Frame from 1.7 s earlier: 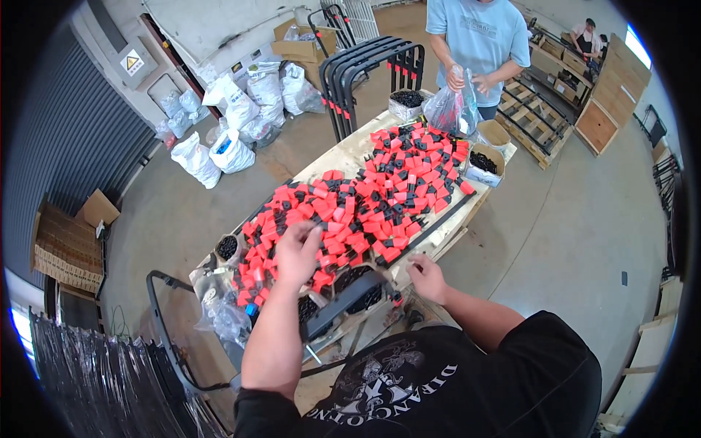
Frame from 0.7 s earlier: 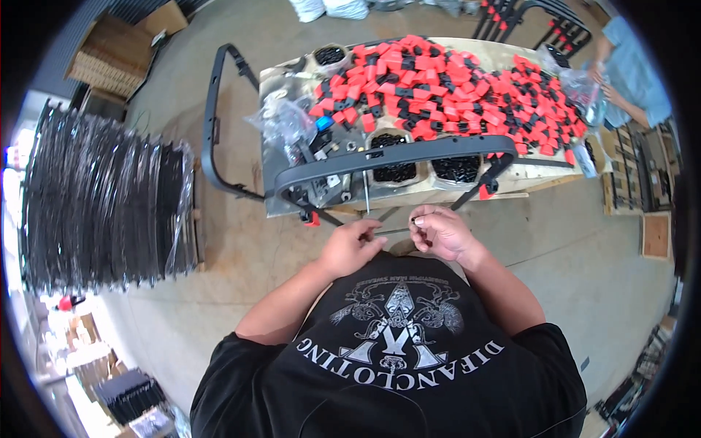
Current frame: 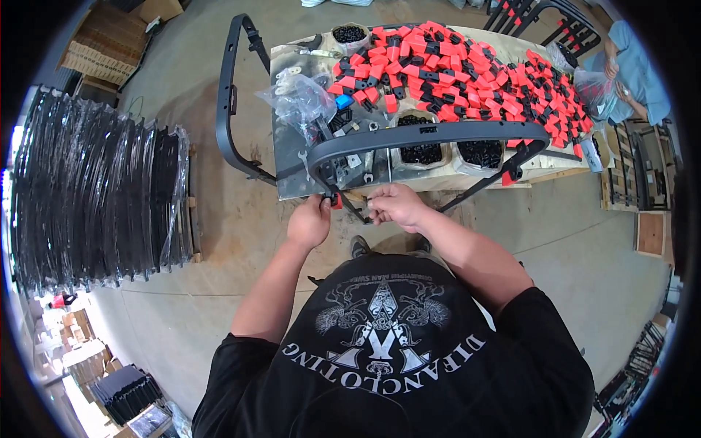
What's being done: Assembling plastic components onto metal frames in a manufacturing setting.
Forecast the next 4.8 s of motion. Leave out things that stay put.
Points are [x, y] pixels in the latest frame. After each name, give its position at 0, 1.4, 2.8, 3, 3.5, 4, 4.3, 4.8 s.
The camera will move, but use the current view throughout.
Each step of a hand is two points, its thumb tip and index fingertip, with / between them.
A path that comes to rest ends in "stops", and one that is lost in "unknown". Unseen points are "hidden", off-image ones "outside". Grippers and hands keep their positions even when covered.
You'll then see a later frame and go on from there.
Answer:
yellow and black T-handle hex key: [389, 162] [389, 162] [389, 162] [389, 162] [382, 168] [380, 213] [456, 288] [470, 249]
left hand: [328, 202]/[321, 205] [330, 199]/[324, 206] [329, 199]/[324, 206] [329, 199]/[323, 204] [328, 198]/[323, 203] [324, 198]/[319, 207] [320, 196]/[318, 204] [310, 196]/[312, 202]
right hand: [370, 202]/[369, 202] [346, 176]/[344, 200] [340, 185]/[343, 193] [383, 181]/[393, 183] [385, 188]/[383, 191] [385, 231]/[389, 234] [455, 304]/[453, 300] [472, 263]/[470, 264]

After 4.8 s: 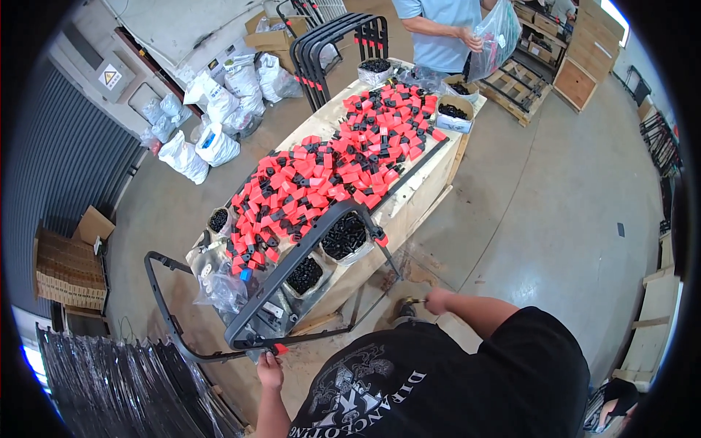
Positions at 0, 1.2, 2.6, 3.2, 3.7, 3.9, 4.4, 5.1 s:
yellow and black T-handle hex key: [414, 301] [427, 318] [347, 351] [272, 368] [258, 396] [260, 395] [262, 361] [260, 364]
silver ratchet wrench: hidden hidden [378, 339] [441, 334] [319, 327] [312, 319] [330, 334] [321, 345]
left hand: [269, 353]/[274, 356] [295, 296]/[291, 296] [352, 343]/[352, 338] [279, 364]/[272, 354] [265, 388]/[262, 389] [262, 386]/[260, 389] [264, 350]/[263, 352] [266, 355]/[263, 355]
right hand: [429, 306]/[431, 307] [420, 320]/[427, 315] [370, 348]/[367, 341] [437, 339]/[441, 334] [318, 332]/[326, 322] [310, 326]/[317, 316] [327, 336]/[336, 332] [321, 347]/[331, 344]

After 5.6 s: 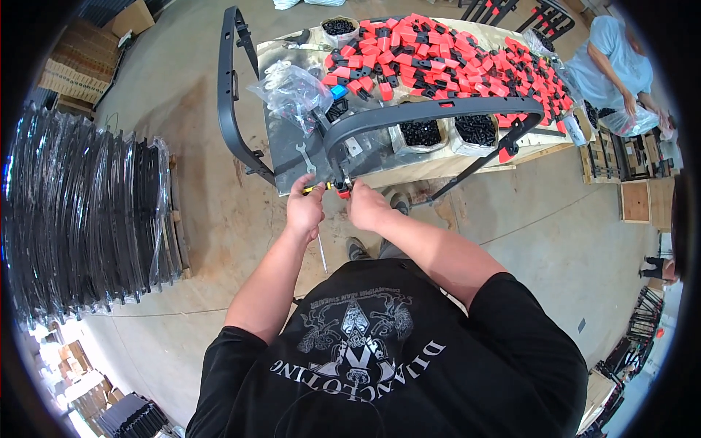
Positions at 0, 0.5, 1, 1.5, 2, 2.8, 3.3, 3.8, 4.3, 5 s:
silver ratchet wrench: [353, 195] [354, 221] [352, 225] [353, 198] [358, 221] [352, 205] [358, 225] [358, 211] [355, 207] [354, 205]
left hand: [322, 184]/[313, 183] [325, 181]/[320, 185] [324, 182]/[319, 187] [326, 183]/[320, 189] [326, 180]/[321, 186] [323, 182]/[320, 188] [321, 179]/[318, 186] [324, 179]/[322, 185] [327, 201]/[305, 195] [336, 211]/[331, 215]
right hand: [350, 199]/[357, 190] [340, 207]/[339, 212] [341, 204]/[344, 208] [346, 205]/[351, 206] [343, 207]/[342, 212] [346, 206]/[353, 205] [342, 217]/[351, 218] [346, 214]/[358, 202] [351, 219]/[362, 207] [352, 226]/[363, 208]

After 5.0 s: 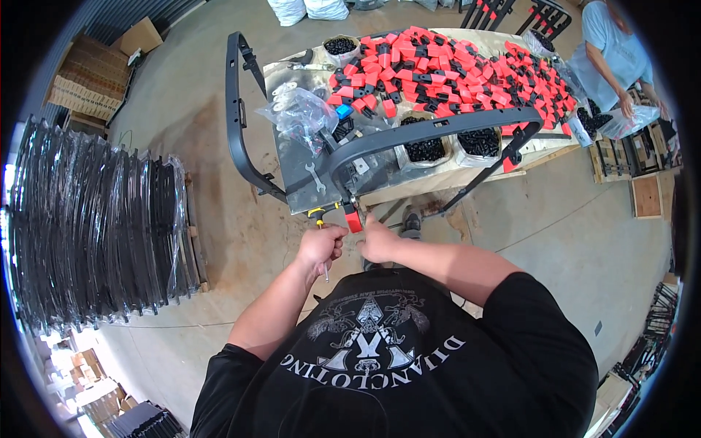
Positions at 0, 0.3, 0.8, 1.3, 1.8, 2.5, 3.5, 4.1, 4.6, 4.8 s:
yellow and black T-handle hex key: [320, 218] [319, 218] [322, 216] [322, 212] [311, 249] [536, 185] [514, 160] [511, 158] [515, 167] [517, 166]
silver ratchet wrench: [363, 222] [363, 223] [365, 222] [473, 231] [494, 215] [525, 174] [497, 191] [514, 187] [511, 192] [493, 182]
left hand: [344, 229]/[340, 232] [344, 234]/[340, 233] [340, 224]/[333, 224] [340, 209]/[310, 200] [321, 247]/[310, 242] [530, 194]/[532, 182] [507, 180]/[493, 165] [520, 173]/[515, 167] [517, 179]/[511, 178] [502, 189]/[492, 184]
right hand: [361, 242]/[371, 224] [356, 248]/[371, 225] [359, 238]/[369, 226] [460, 238]/[462, 239] [489, 225]/[489, 213] [540, 173]/[524, 176] [521, 154]/[513, 158] [517, 148]/[511, 157] [517, 152]/[512, 165] [517, 150]/[514, 168]

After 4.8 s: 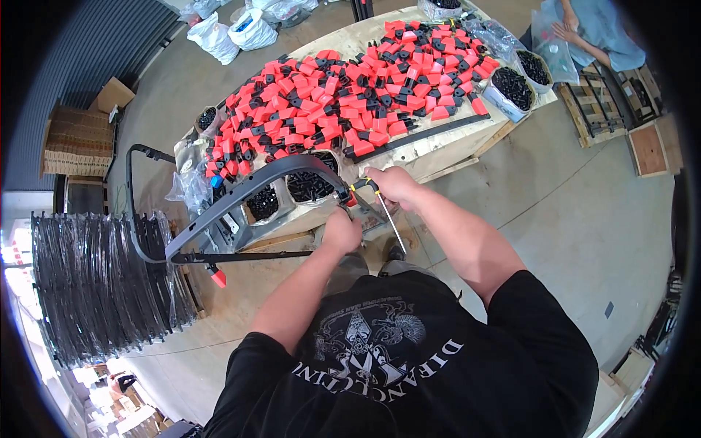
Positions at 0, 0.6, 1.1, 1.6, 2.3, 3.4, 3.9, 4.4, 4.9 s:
yellow and black T-handle hex key: [375, 189] [372, 184] [378, 180] [374, 181] [372, 180] [376, 181] [379, 183] [373, 180] [395, 173]
silver ratchet wrench: [346, 216] [339, 217] [351, 219] [326, 219] [341, 239] [356, 225] [351, 222] [262, 220] [263, 218]
left hand: [358, 222]/[349, 217] [353, 208]/[359, 212] [359, 219]/[354, 214] [359, 226]/[353, 225] [349, 212]/[349, 215] [363, 220]/[350, 214] [359, 221]/[349, 217] [284, 225]/[280, 222] [277, 263]/[270, 253]
right hand: [369, 171]/[374, 191] [371, 171]/[372, 182] [363, 182]/[375, 188] [357, 186]/[378, 186] [355, 187]/[376, 186] [367, 203]/[378, 201] [373, 206]/[382, 196] [364, 189]/[371, 170] [381, 180]/[386, 166]

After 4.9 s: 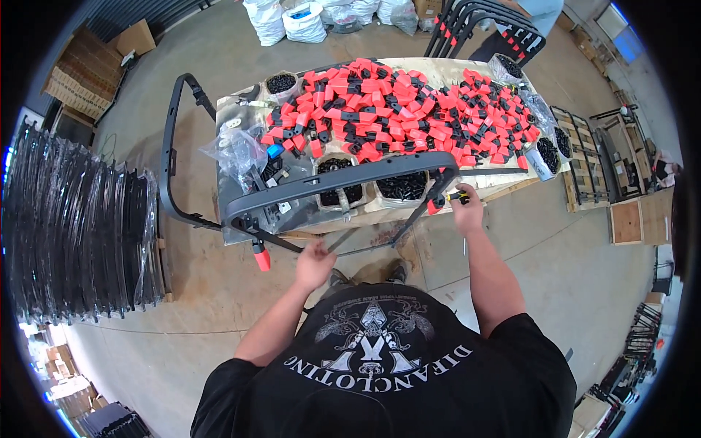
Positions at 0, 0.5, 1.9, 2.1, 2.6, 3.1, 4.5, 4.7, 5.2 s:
yellow and black T-handle hex key: [460, 198] [400, 224] [344, 176] stops
red and black plastic lever: [262, 258] [262, 258] [259, 243] [259, 243] [266, 258] [263, 249] stops
left hand: [332, 256]/[321, 244] [290, 286]/[286, 279] [272, 240]/[270, 242] [271, 243]/[269, 245] [268, 242]/[266, 249] [270, 246]/[267, 253] [276, 245]/[271, 235] stops
right hand: [452, 200]/[458, 190] [394, 228]/[400, 222] [429, 205]/[440, 203] [430, 210]/[440, 208] [441, 204]/[437, 209] [439, 201]/[447, 215] [425, 213]/[438, 200] [424, 219]/[431, 200] [424, 213]/[429, 199]

